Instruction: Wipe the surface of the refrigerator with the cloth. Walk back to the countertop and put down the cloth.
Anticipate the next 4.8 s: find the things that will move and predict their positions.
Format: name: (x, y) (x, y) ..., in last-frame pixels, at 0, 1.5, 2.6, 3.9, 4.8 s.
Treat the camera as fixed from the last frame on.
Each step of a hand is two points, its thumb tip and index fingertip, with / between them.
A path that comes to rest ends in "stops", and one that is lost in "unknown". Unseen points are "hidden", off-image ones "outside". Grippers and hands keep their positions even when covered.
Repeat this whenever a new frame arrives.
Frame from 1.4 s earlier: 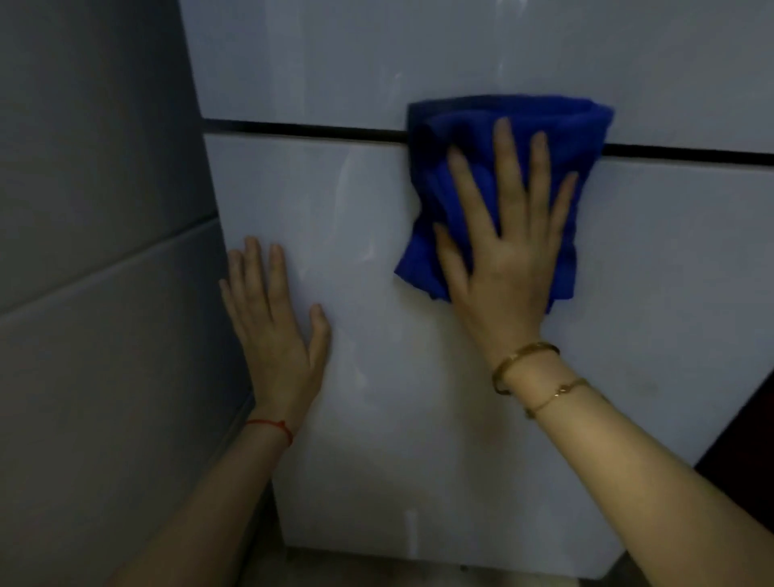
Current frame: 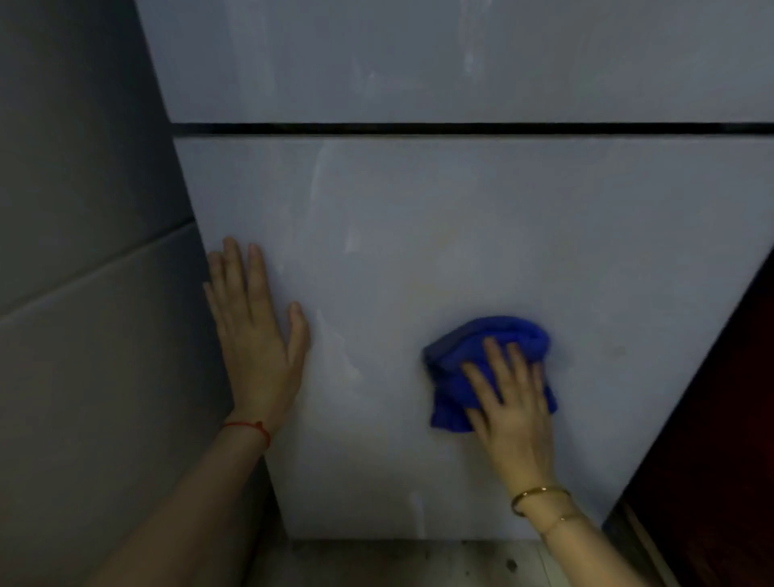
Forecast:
blue cleaning cloth: (489, 369) (466, 326) (574, 331) (438, 365) hidden
left hand: (287, 297)/(241, 247) (288, 299)/(243, 248) (289, 300)/(244, 248) (297, 339)/(272, 294) unknown
right hand: (470, 395)/(468, 352) (447, 349)/(433, 307) (534, 343)/(563, 316) (435, 377)/(416, 350) unknown

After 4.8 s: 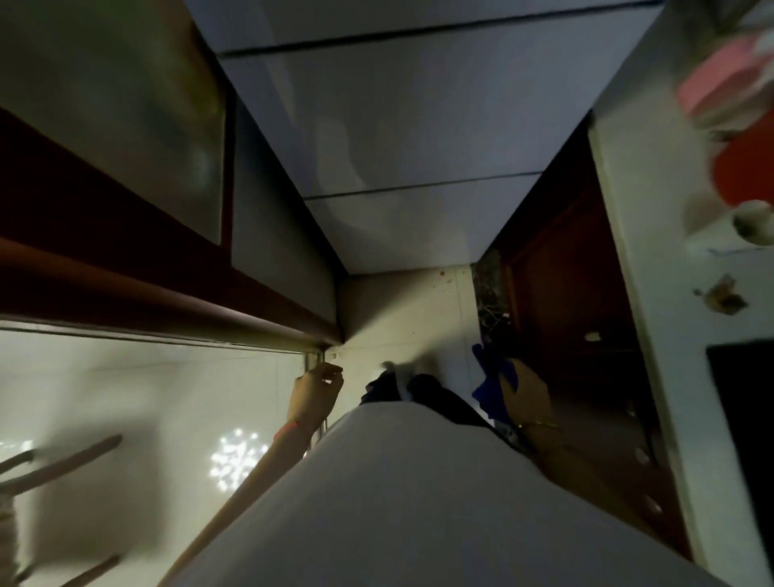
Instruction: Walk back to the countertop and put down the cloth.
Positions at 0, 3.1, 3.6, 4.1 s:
blue cleaning cloth: (493, 382) outside outside outside
right hand: (495, 371)/(493, 372) outside outside outside

